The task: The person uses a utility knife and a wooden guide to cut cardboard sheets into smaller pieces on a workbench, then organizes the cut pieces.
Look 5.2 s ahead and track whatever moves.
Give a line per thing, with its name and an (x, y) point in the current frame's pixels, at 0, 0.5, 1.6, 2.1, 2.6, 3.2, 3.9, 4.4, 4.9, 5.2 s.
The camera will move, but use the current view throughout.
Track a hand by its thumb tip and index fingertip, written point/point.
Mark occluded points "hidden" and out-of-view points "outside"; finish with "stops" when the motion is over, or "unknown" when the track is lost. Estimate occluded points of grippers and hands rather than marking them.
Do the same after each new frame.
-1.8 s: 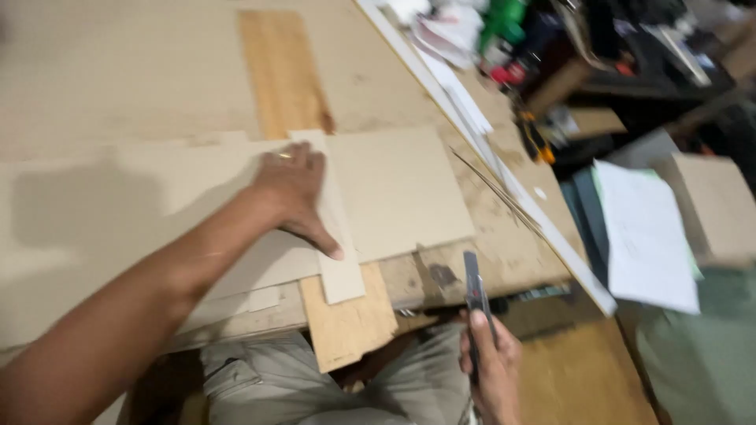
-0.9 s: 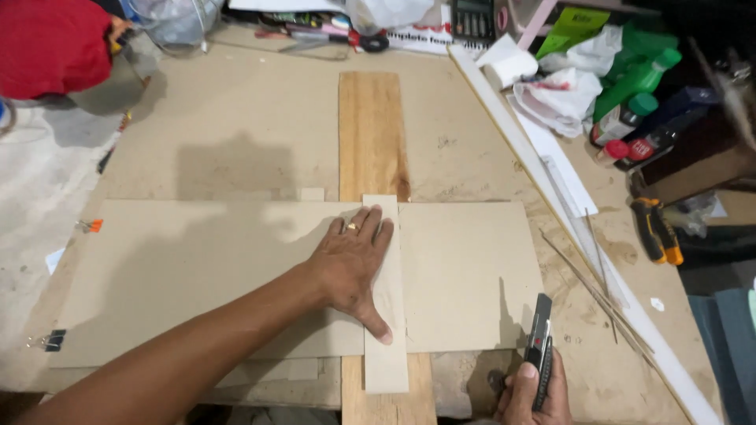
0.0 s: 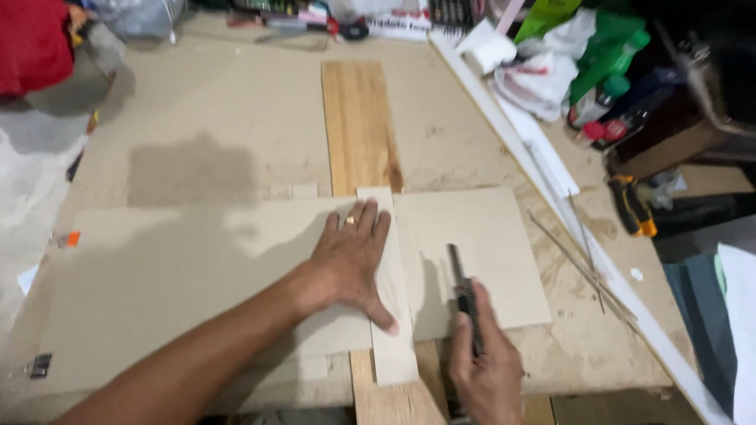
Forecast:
utility knife: (464, 293) (402, 222) (401, 244) (418, 352) (441, 389) (395, 221) (395, 221) (415, 346) (441, 402) (449, 285)
right hand: (461, 322)/(478, 281) (406, 247)/(413, 212) (408, 264)/(411, 235) (420, 392)/(427, 343) outside/(455, 381) (399, 244)/(406, 213) (398, 238)/(399, 209) (421, 385)/(425, 337) outside/(450, 380) (450, 315)/(457, 277)

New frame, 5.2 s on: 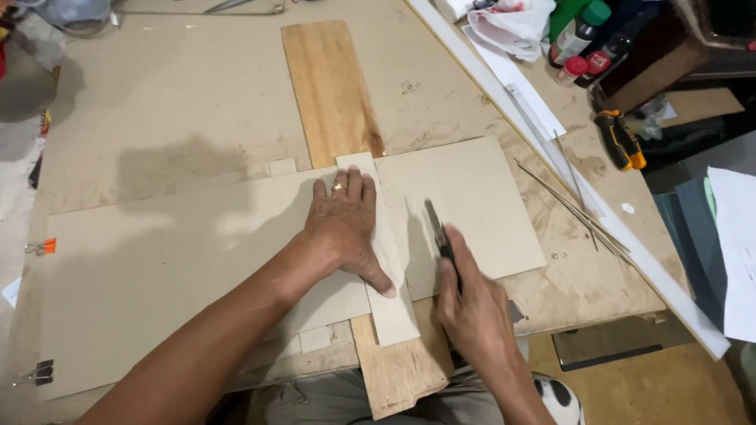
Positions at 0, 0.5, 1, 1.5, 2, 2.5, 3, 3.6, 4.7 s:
utility knife: (441, 237) (392, 192) (381, 182) (386, 198) (425, 335) (427, 250) (382, 183) (383, 196) (433, 271)
right hand: (445, 266)/(448, 228) (400, 219)/(402, 179) (386, 204)/(389, 174) (394, 219)/(391, 189) (429, 378)/(436, 323) (432, 282)/(435, 237) (387, 206)/(387, 174) (393, 213)/(390, 185) (441, 302)/(442, 253)

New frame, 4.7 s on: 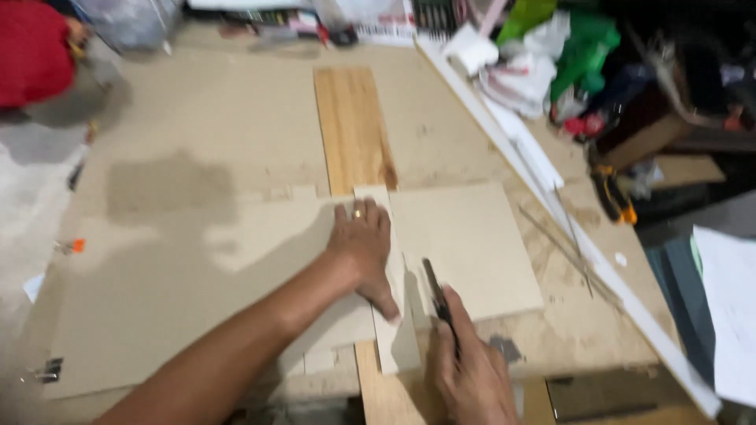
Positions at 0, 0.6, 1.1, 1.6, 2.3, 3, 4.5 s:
utility knife: (438, 299) (395, 214) (393, 216) (422, 361) (455, 284) (393, 219) (446, 333)
square cardboard piece: (464, 251) (464, 251) (464, 251) (464, 251) (484, 234) stops
right hand: (445, 329)/(447, 283) (399, 236)/(399, 206) (398, 234)/(395, 205) (424, 401)/(429, 348) (459, 307)/(462, 268) (398, 240)/(400, 211) (449, 371)/(459, 319)

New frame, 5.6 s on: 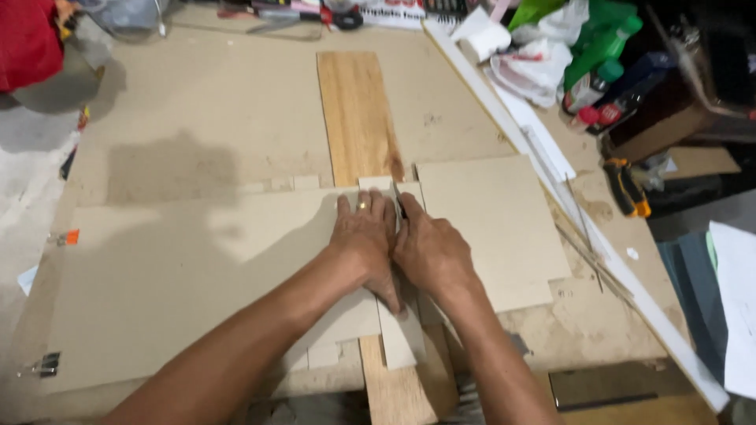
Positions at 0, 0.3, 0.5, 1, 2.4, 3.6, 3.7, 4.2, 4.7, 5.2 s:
utility knife: (400, 208) (417, 281) (430, 343) (453, 361) (409, 248) (462, 277) (461, 274) (406, 214) (399, 208) (425, 337)
square cardboard piece: (491, 220) (491, 220) (491, 220) (491, 220) (491, 220) (513, 219) (524, 216) stops
square cardboard piece: (514, 297) (514, 297) (514, 297) (514, 297) (514, 297) (529, 296) (536, 293) (527, 294) stops
right hand: (404, 223)/(401, 199) (421, 314)/(422, 271) (431, 386)/(436, 331) (467, 399)/(462, 354) (416, 269)/(414, 241) (464, 306)/(468, 264) (463, 300)/(467, 259) (409, 237)/(409, 204) (400, 225)/(400, 199) (430, 377)/(437, 327)

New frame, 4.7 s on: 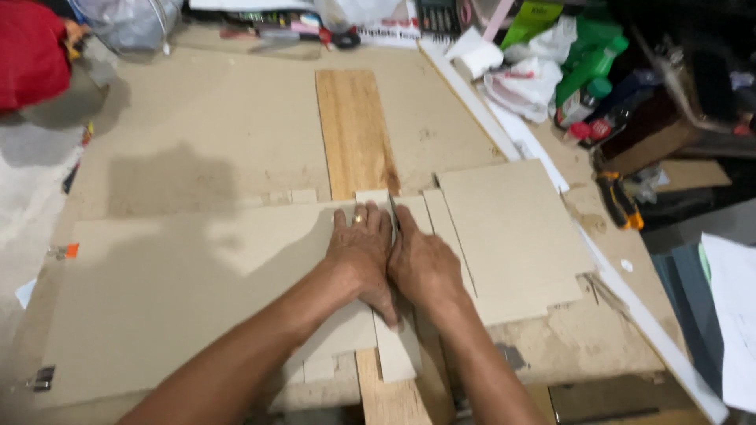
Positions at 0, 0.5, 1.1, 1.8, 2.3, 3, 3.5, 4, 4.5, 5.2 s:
utility knife: (395, 218) (421, 347) (452, 353) (396, 221) (402, 246) (428, 381) (439, 308) (397, 225) (397, 227) (427, 380)
right hand: (396, 235)/(395, 209) (426, 386)/(433, 336) (456, 392)/(463, 340) (402, 245)/(404, 209) (412, 268)/(407, 239) outside/(437, 378) (441, 342)/(448, 294) (403, 251)/(406, 214) (403, 245)/(401, 217) (427, 424)/(435, 371)

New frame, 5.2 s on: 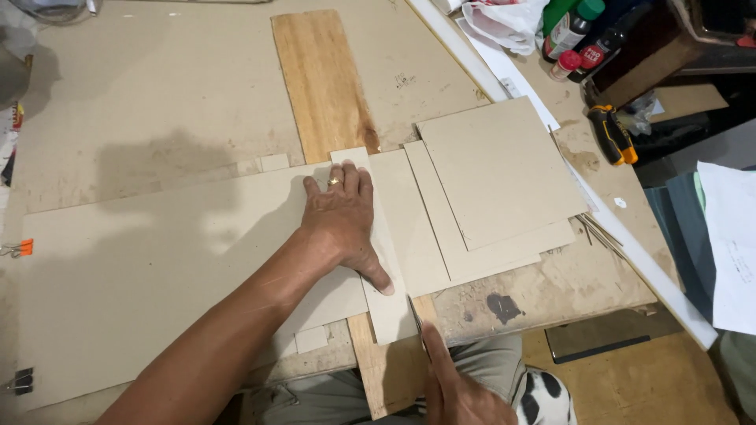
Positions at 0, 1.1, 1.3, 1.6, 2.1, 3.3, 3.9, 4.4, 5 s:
utility knife: (422, 332) (378, 183) (376, 180) (375, 179) (421, 330) (413, 233) (375, 183) (385, 215) (424, 338)
right hand: (424, 372)/(428, 323) (385, 209)/(387, 172) (384, 204)/(384, 167) (381, 197)/(378, 171) (425, 371)/(429, 317) (423, 265)/(421, 223) (383, 208)/(383, 169) (393, 237)/(386, 207) (430, 377)/(433, 326)

